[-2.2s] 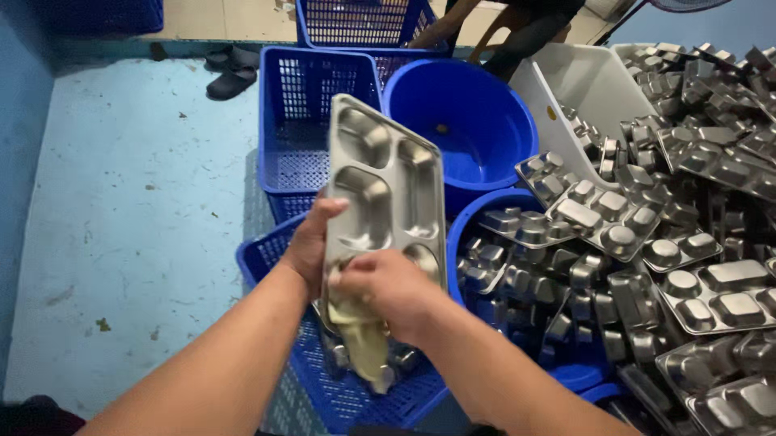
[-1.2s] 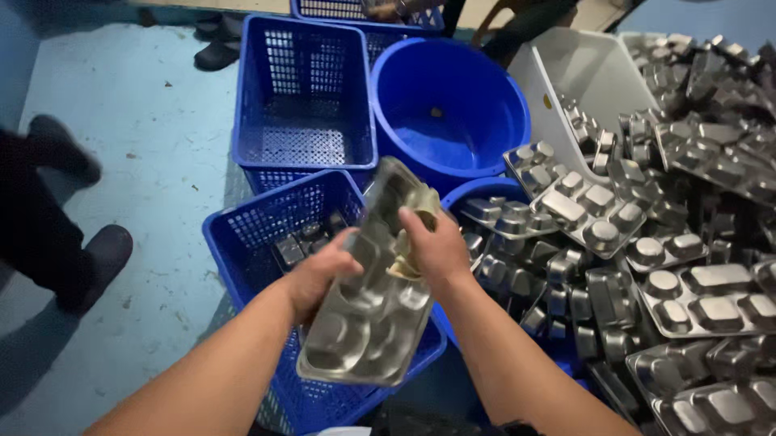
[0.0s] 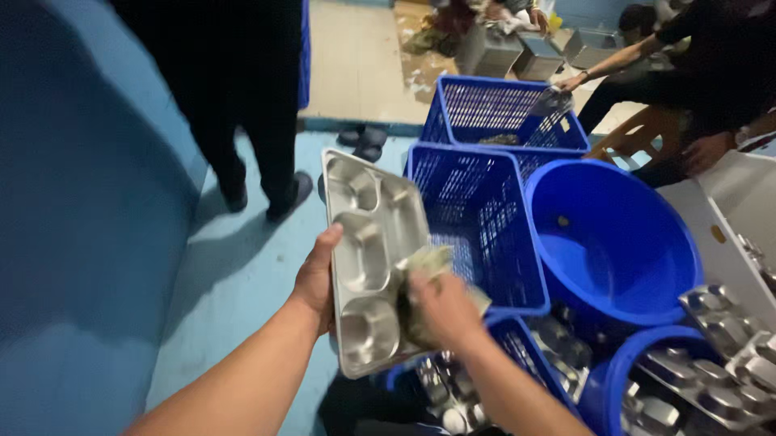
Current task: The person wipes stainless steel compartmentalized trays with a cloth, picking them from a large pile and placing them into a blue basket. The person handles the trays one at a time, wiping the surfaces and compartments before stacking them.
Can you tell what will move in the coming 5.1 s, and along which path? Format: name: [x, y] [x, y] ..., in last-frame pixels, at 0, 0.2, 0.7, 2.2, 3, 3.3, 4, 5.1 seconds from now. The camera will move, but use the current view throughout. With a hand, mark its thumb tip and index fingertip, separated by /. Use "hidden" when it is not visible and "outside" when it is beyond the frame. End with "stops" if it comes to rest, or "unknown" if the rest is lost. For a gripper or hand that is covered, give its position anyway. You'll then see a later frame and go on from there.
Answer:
stainless steel compartment tray: [378, 260] [406, 175] [457, 126] [514, 100] hidden hidden hidden hidden
pale yellow-green cloth: [434, 285] [427, 260] [461, 216] [546, 265] outside outside outside outside
left hand: [336, 230]/[375, 234] [363, 145]/[396, 164] [417, 110]/[427, 131] [566, 234]/[553, 266] outside outside outside [775, 435]/[735, 425]
right hand: [412, 271]/[420, 278] [419, 225]/[421, 232] [471, 187]/[458, 196] [583, 270]/[566, 250] outside outside outside outside

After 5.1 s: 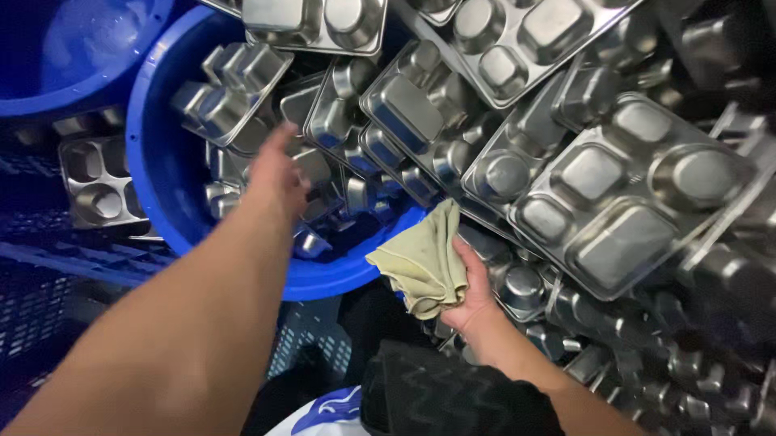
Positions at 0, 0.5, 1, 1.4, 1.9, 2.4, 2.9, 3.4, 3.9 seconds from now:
pale yellow-green cloth: [424, 260] [392, 242] [134, 7] outside outside outside outside outside outside
stainless steel compartment tray: [232, 93] [183, 72] [7, 269] outside hidden hidden hidden outside outside
left hand: [293, 129]/[292, 136] [147, 91]/[151, 81] outside/[28, 273] outside outside unknown
right hand: [457, 238]/[425, 236] [438, 223]/[409, 223] outside outside outside unknown

